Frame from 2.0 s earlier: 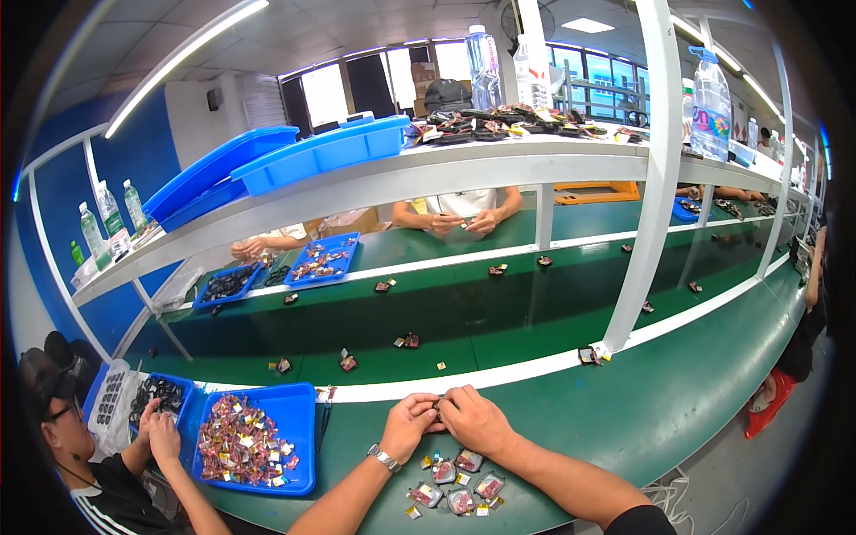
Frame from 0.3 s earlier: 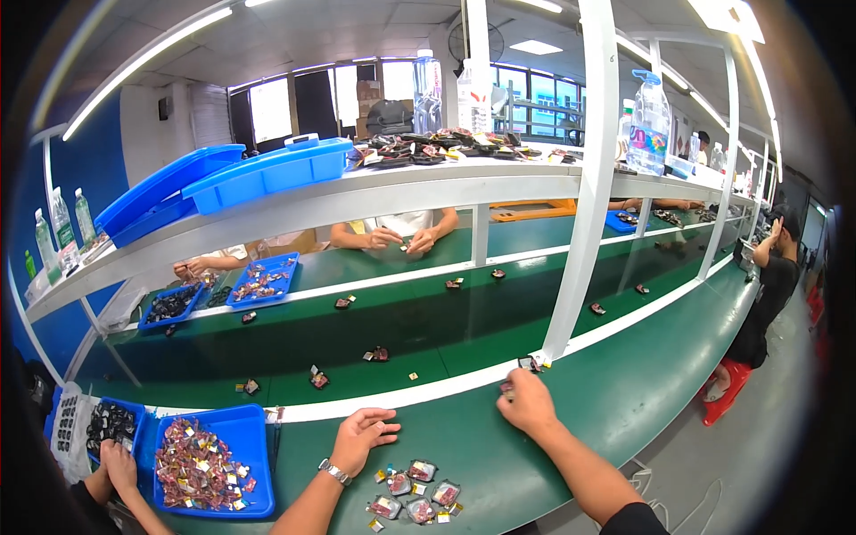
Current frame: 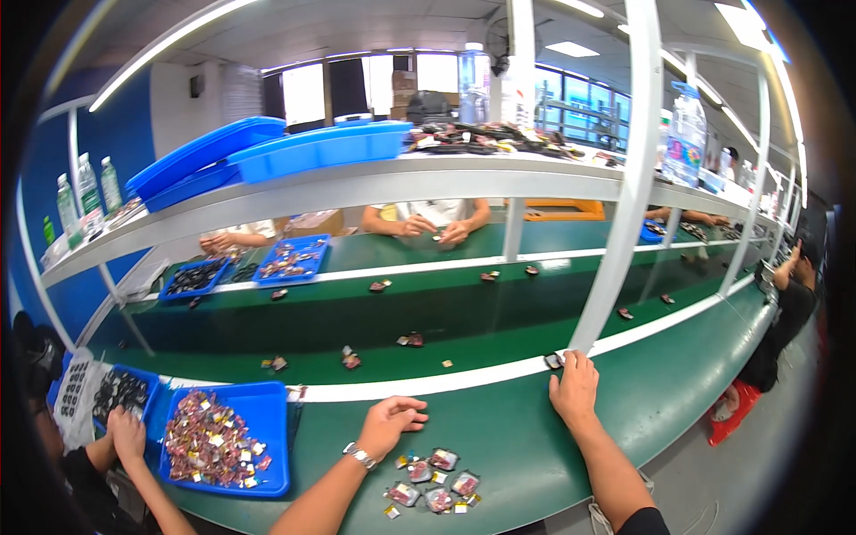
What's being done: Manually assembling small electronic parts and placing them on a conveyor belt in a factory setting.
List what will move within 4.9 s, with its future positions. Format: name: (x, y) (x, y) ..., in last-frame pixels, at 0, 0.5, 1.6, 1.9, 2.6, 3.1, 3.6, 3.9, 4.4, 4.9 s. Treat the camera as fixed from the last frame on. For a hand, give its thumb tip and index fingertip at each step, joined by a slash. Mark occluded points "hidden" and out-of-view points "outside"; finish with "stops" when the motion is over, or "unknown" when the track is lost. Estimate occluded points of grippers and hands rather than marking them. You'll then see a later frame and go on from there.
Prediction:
small black electronic module: (413, 340) (420, 338) (414, 411) (414, 409) (420, 412) (423, 405) stops
left hand: (412, 412)/(418, 406) (395, 401)/(399, 396) (402, 408)/(413, 397) (404, 410)/(414, 400) (404, 416)/(413, 402) (403, 414)/(410, 401) (400, 414)/(406, 401) stops
right hand: (555, 377)/(564, 356) (424, 347)/(435, 328) (429, 418)/(417, 407) (423, 420)/(419, 412) (422, 427)/(416, 420) (416, 421)/(412, 413) stops

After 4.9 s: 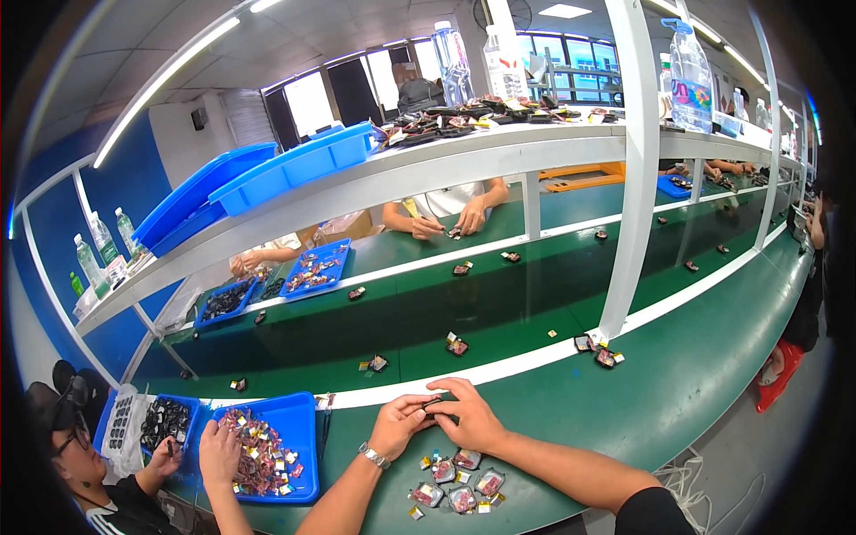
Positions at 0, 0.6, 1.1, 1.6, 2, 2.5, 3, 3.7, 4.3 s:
small black electronic module: (432, 405) (432, 404) (432, 403) (431, 402) (429, 404) (430, 404) (544, 307) (584, 298) (584, 298)
small black electronic module: (457, 346) (457, 346) (457, 346) (457, 346) (457, 346) (457, 346) (457, 346) (441, 394) (406, 426)
left hand: (424, 411)/(427, 399) (422, 411)/(424, 398) (422, 411)/(424, 398) (422, 408)/(424, 396) (424, 408)/(427, 395) (427, 407)/(430, 394) (437, 400)/(443, 384) (420, 393)/(435, 391) (435, 407)/(443, 397)
right hand: (439, 415)/(433, 407) (437, 416)/(428, 408) (439, 415)/(429, 408) (438, 416)/(431, 408) (440, 414)/(436, 405) (440, 408)/(434, 403) (541, 304)/(553, 296) (470, 395)/(466, 360) (447, 413)/(440, 402)

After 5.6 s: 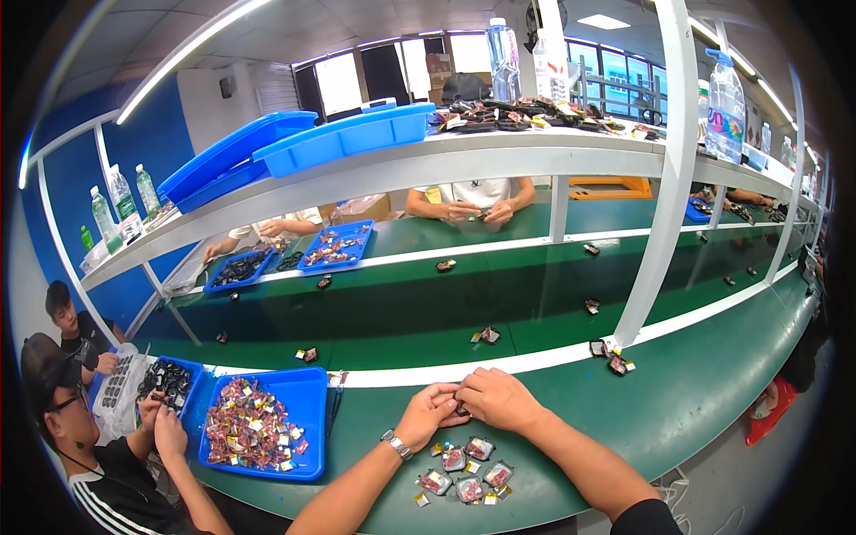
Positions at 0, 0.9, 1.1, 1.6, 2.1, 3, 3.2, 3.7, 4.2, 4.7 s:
small black electronic module: (460, 401) (467, 396) (470, 397) (482, 392) (478, 390) (475, 388) (478, 387) (491, 350) (503, 340) (503, 340)
small black electronic module: (490, 336) (490, 336) (490, 336) (490, 336) (490, 336) (490, 336) (490, 336) (490, 336) (554, 325) (514, 385)
left hand: (455, 401)/(461, 390) (455, 403)/(461, 387) (456, 409)/(462, 388) (452, 401)/(458, 388) (450, 399)/(456, 389) (448, 395)/(453, 386) (449, 395)/(454, 386) (444, 390)/(443, 371) (449, 389)/(454, 378) (452, 391)/(458, 380)
right hand: (470, 404)/(471, 400) (469, 404)/(468, 399) (469, 404)/(469, 400) (465, 408)/(463, 401) (461, 408)/(456, 399) (462, 403)/(462, 395) (462, 402)/(463, 395) (470, 349)/(473, 346) (559, 332)/(565, 309) (522, 367)/(514, 359)

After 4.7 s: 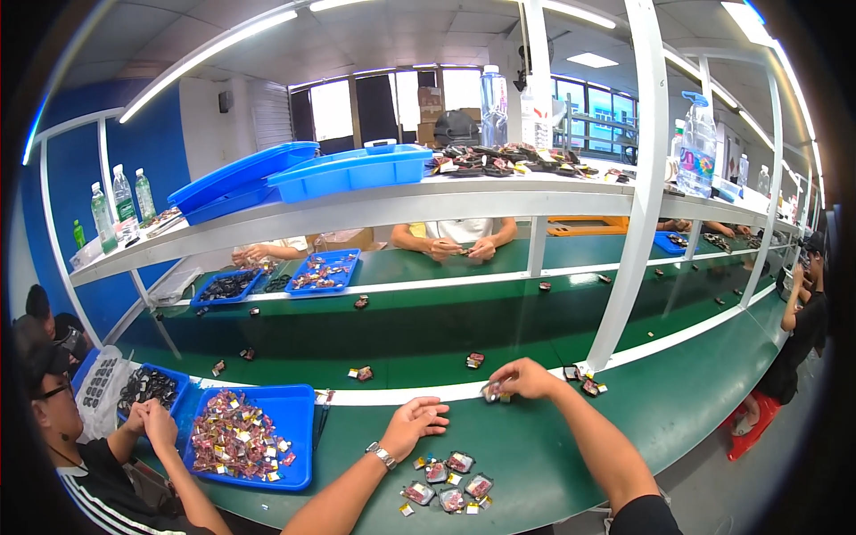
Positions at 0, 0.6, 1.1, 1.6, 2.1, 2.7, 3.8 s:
small black electronic module: (494, 391) (451, 415) stops
left hand: (433, 410)/(439, 401) (436, 419)/(445, 406) (438, 429)/(444, 409) (436, 425)/(442, 411) (435, 421)/(439, 411) stops
right hand: (500, 389)/(492, 382) (458, 429)/(450, 419) (448, 426)/(448, 421) (446, 428)/(446, 421) (444, 428)/(440, 421) stops

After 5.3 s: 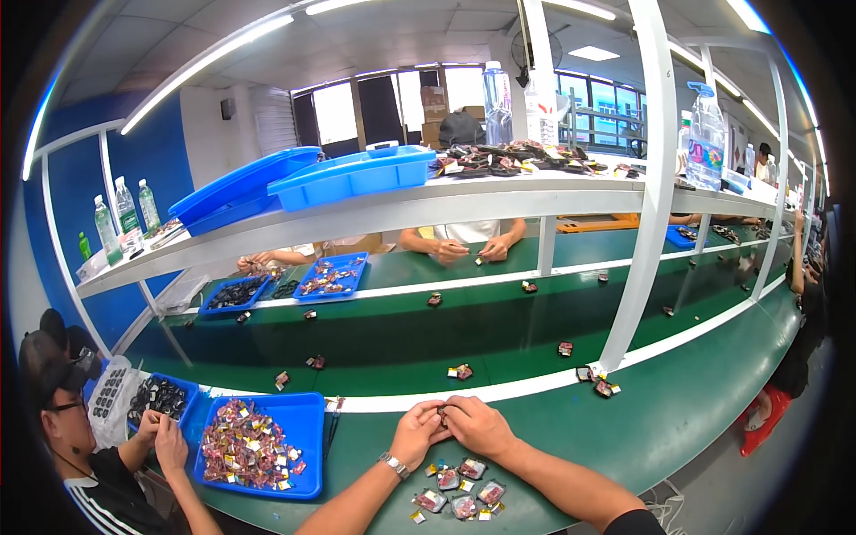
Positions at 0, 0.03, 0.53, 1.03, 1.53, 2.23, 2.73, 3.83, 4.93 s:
small black electronic module: (443, 412) (440, 412) (444, 414) (455, 413) (514, 355) (588, 336) stops
small black electronic module: (463, 372) (463, 372) (463, 372) (463, 372) (463, 372) (460, 433) (455, 418) (448, 420) (459, 425)
left hand: (438, 417)/(440, 405) (439, 417)/(440, 404) (438, 417)/(440, 406) (440, 419)/(441, 407) (436, 410)/(434, 392) (432, 413)/(444, 410) (444, 420)/(450, 409) (447, 424)/(453, 411) (448, 432)/(453, 415)
right hand: (450, 421)/(450, 412) (450, 421)/(450, 412) (450, 422)/(448, 411) (452, 424)/(450, 412) (510, 361)/(515, 336) (460, 435)/(449, 402) (458, 429)/(458, 416) (458, 427)/(457, 420) (462, 436)/(461, 430)

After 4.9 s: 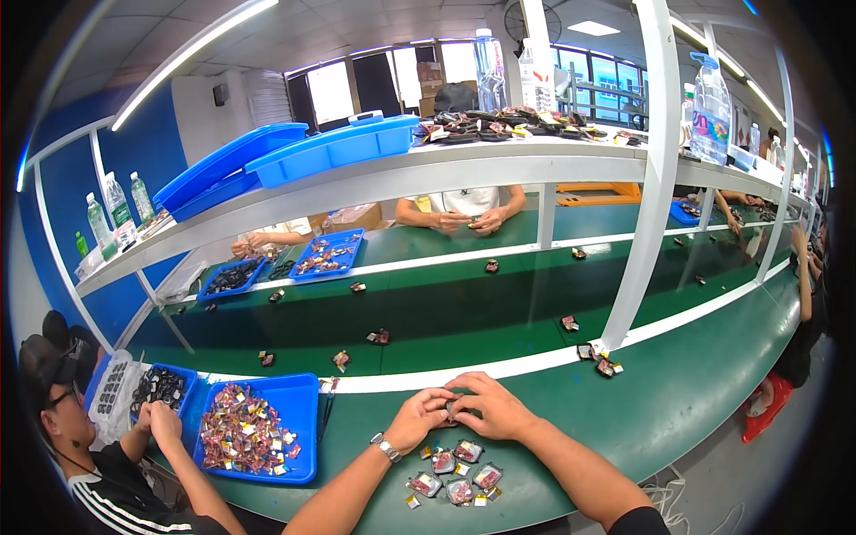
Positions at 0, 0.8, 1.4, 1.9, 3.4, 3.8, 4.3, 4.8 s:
small black electronic module: (452, 408) (450, 405) (448, 405) (445, 404) (476, 345) (515, 332) stops
small black electronic module: (381, 337) (381, 337) (381, 337) (381, 337) (381, 337) (440, 326) (426, 412) (441, 402)
left hand: (445, 414)/(451, 396) (443, 411)/(446, 397) (443, 411)/(445, 399) (440, 406)/(444, 393) (426, 390)/(424, 378) (423, 389)/(424, 385) (429, 391)/(449, 394) (432, 397)/(441, 387)
right hand: (460, 417)/(458, 412) (453, 417)/(450, 408) (450, 417)/(448, 408) (453, 411)/(451, 403) (478, 352)/(479, 342) (440, 339)/(454, 310) (448, 422)/(434, 375) (460, 411)/(442, 400)

